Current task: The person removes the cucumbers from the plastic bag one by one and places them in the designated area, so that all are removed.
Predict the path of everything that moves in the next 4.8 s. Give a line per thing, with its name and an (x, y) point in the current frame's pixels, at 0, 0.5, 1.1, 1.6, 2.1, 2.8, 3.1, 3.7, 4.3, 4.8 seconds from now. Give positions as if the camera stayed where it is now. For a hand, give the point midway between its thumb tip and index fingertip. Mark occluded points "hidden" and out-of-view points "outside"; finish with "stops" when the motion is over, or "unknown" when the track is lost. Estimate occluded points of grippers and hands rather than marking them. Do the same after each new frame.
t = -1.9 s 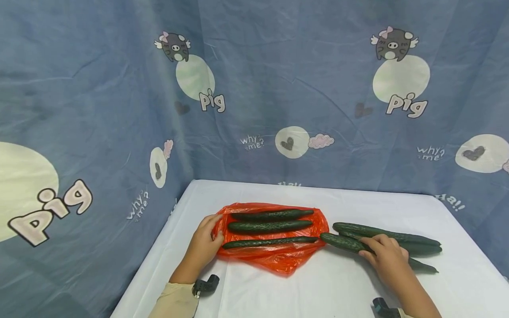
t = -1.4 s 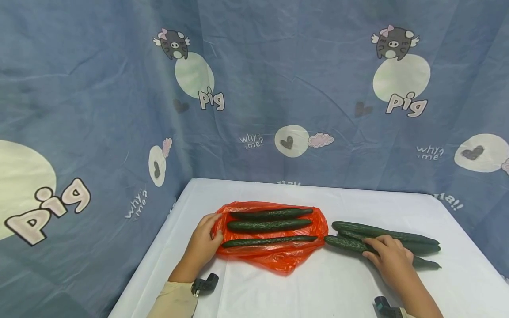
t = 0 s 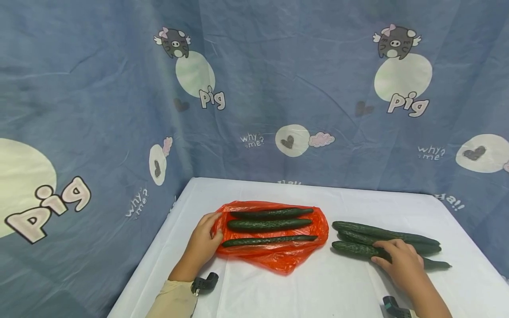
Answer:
right hand: (362, 250) (362, 247) (361, 244) (354, 241) (339, 237) (313, 235) (304, 233) (290, 231) (278, 232) (269, 236)

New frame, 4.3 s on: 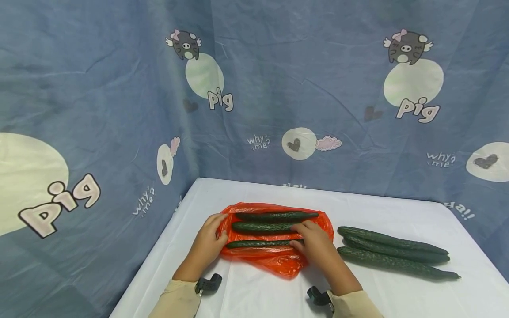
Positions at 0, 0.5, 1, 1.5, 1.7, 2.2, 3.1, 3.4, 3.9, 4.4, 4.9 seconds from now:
right hand: (282, 235) (273, 238) (267, 241) (267, 244) (267, 246) (267, 246) (266, 245) (266, 244) (266, 242) (268, 238) (269, 235)

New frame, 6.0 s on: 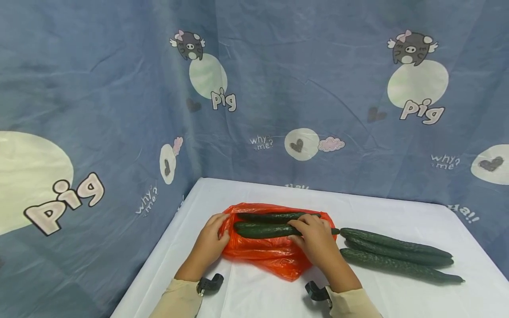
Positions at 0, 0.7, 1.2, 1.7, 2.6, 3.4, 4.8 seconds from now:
long green cucumber: (285, 231) (298, 233) (310, 239) (324, 245) (350, 252) (377, 260) (403, 271)
right hand: (280, 230) (294, 234) (303, 239) (315, 244) (339, 251) (363, 259) (392, 272)

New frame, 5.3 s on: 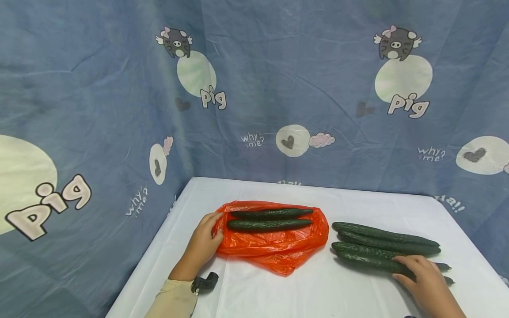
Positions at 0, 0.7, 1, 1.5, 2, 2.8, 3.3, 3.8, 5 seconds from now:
right hand: (383, 266) (383, 270) (380, 268) (384, 258) (382, 251) (344, 240) (326, 226) (302, 224) (267, 224)

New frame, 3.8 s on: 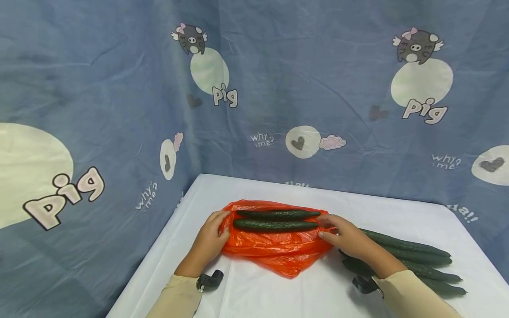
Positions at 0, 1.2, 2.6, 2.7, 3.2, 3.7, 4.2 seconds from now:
right hand: (309, 227) (273, 225) (265, 228) (265, 228) (265, 228) (264, 228) (272, 228)

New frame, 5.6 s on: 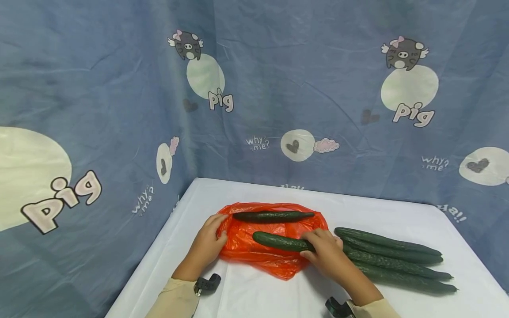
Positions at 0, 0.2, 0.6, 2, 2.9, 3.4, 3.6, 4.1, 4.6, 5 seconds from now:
long green cucumber: (301, 246) (305, 249) (318, 255) (362, 267) (387, 280) (396, 285) (396, 286) (397, 291) stops
right hand: (292, 246) (296, 250) (307, 255) (347, 266) (373, 279) (386, 286) (387, 288) (388, 291) (385, 284) (390, 274)

